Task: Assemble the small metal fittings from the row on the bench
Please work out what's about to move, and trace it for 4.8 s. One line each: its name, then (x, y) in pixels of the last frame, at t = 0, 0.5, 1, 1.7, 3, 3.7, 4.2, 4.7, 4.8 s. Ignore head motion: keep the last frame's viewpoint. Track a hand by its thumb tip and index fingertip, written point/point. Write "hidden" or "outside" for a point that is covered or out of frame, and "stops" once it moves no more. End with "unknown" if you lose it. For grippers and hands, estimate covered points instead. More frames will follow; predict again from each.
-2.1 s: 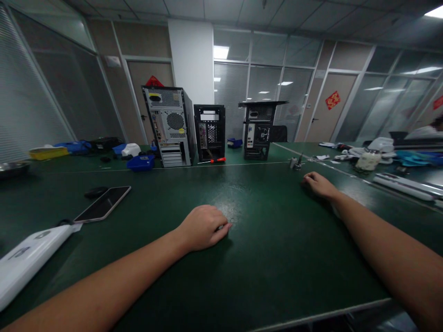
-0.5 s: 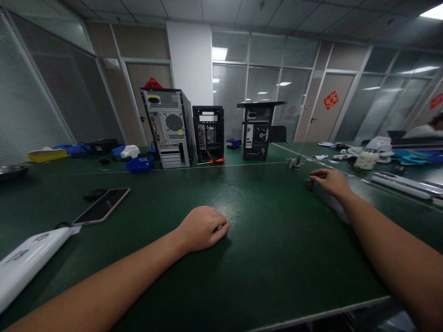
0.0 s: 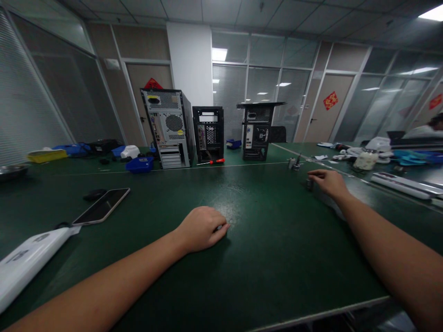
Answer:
small cylindrical metal fitting: (309, 184) (309, 184) (309, 184) (309, 184) (312, 184) (249, 203) (236, 212) (237, 205) (234, 214)
left hand: (227, 226)/(220, 232) (227, 227)/(220, 232) (226, 227)/(219, 232) (227, 227)/(220, 232) (226, 226)/(219, 231) (228, 219)/(224, 220) (228, 218)/(225, 219) (226, 221)/(223, 222) (227, 221)/(222, 222)
right hand: (311, 177)/(309, 175) (311, 177)/(309, 176) (311, 177)/(310, 176) (310, 177)/(308, 176) (308, 185)/(308, 180) (246, 208)/(237, 198) (238, 218)/(231, 209) (237, 214)/(230, 205) (234, 222)/(228, 213)

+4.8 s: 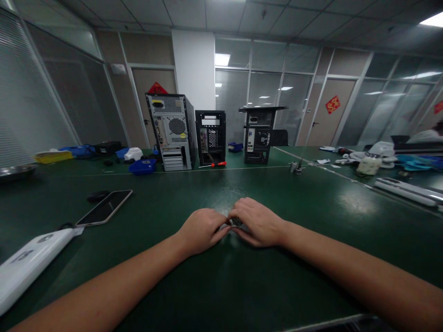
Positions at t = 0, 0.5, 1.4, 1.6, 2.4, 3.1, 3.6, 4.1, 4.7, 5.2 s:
small cylindrical metal fitting: (235, 222) (236, 223) (308, 189) (313, 192) (313, 192) (313, 192) (313, 192) (312, 191) (311, 189) (260, 198)
left hand: (228, 228)/(224, 229) (231, 228)/(226, 230) (218, 226)/(212, 231) (219, 227)/(214, 231) (222, 228)/(216, 232) (222, 229)/(216, 234) (222, 229)/(216, 234) (223, 230)/(217, 235) (223, 229)/(216, 235) (224, 226)/(219, 230)
right hand: (235, 230)/(229, 221) (237, 223)/(233, 220) (306, 181)/(306, 185) (319, 171)/(313, 179) (313, 184)/(311, 183) (312, 185)/(310, 183) (310, 187)/(313, 188) unknown

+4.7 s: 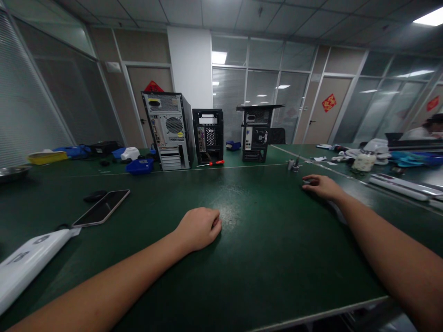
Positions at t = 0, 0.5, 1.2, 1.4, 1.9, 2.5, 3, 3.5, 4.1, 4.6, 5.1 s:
small cylindrical metal fitting: (307, 184) (257, 192) (232, 211) (235, 212) (235, 213) (235, 216) (237, 211) (258, 188) (318, 186) stops
left hand: (221, 222)/(214, 228) (222, 219)/(216, 223) (228, 216)/(225, 212) (228, 215)/(228, 212) (228, 219)/(224, 218) (231, 218)/(227, 222) (231, 220)/(231, 220) (227, 222)/(233, 217) (224, 226)/(230, 223) stops
right hand: (303, 187)/(303, 181) (254, 196)/(245, 186) (235, 219)/(226, 203) (237, 218)/(229, 206) (238, 220)/(232, 213) (231, 222)/(232, 217) (233, 216)/(234, 213) (254, 191)/(252, 189) (314, 181)/(316, 184) (327, 169)/(329, 166) (322, 177)/(322, 177)

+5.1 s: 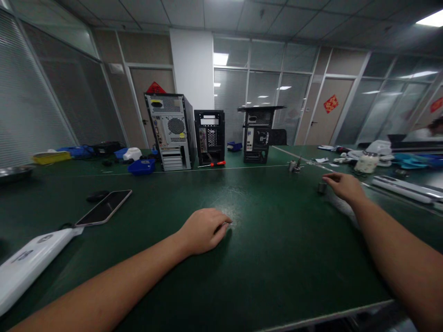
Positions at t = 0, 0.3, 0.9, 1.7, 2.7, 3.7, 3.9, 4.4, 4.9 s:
small cylindrical metal fitting: (322, 188) (322, 188) (322, 188) (322, 188) (326, 190) (320, 186) (319, 186) (273, 183) (234, 218)
right hand: (324, 179)/(324, 178) (325, 180)/(324, 180) (324, 180)/(325, 181) (323, 181)/(326, 182) (323, 183)/(329, 186) (317, 184)/(314, 183) (313, 181)/(310, 180) (265, 187)/(262, 184) (232, 227)/(227, 218)

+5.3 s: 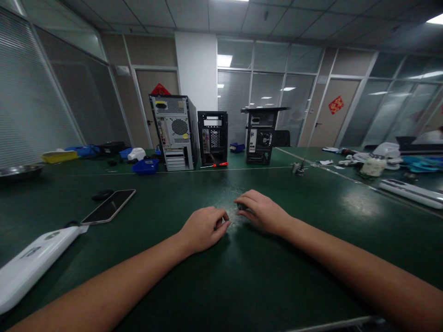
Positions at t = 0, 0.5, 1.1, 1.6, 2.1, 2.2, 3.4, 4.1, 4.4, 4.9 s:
small cylindrical metal fitting: (242, 207) (235, 225) (261, 195) (316, 187) hidden hidden (323, 192) stops
left hand: (227, 225)/(226, 224) (232, 230)/(226, 232) (231, 231)/(231, 231) (226, 233)/(227, 232) (230, 233)/(232, 233) (230, 233)/(232, 233) (228, 234)/(229, 235) (230, 234)/(230, 235) (231, 234)/(231, 236) (227, 233)/(227, 235)
right hand: (239, 213)/(234, 205) (232, 238)/(231, 227) (256, 199)/(256, 196) (310, 181)/(311, 183) unknown

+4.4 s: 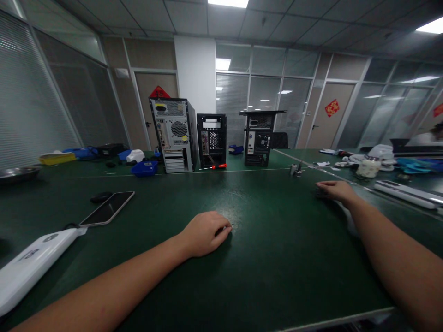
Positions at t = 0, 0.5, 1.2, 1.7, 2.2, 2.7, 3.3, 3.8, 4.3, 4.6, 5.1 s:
small cylindrical metal fitting: (323, 192) (320, 192) (320, 192) (320, 192) (320, 192) (320, 192) (318, 190) (306, 185) (245, 207) (230, 221) (242, 200)
left hand: (230, 231)/(230, 233) (226, 230)/(226, 232) (226, 230)/(226, 233) (226, 230)/(225, 233) (225, 231)/(225, 233) (225, 230)/(225, 233) (227, 230)/(225, 233) (226, 229)/(225, 233) (225, 222)/(224, 222) (225, 222)/(223, 224) (227, 223)/(221, 227)
right hand: (318, 184)/(320, 186) (318, 184)/(320, 185) (320, 184)/(321, 182) (322, 186)/(320, 183) (322, 186)/(322, 183) (319, 185)/(319, 184) (312, 187)/(316, 185) (303, 186)/(301, 180) (241, 212)/(231, 205) (234, 225)/(224, 219) (243, 208)/(233, 201)

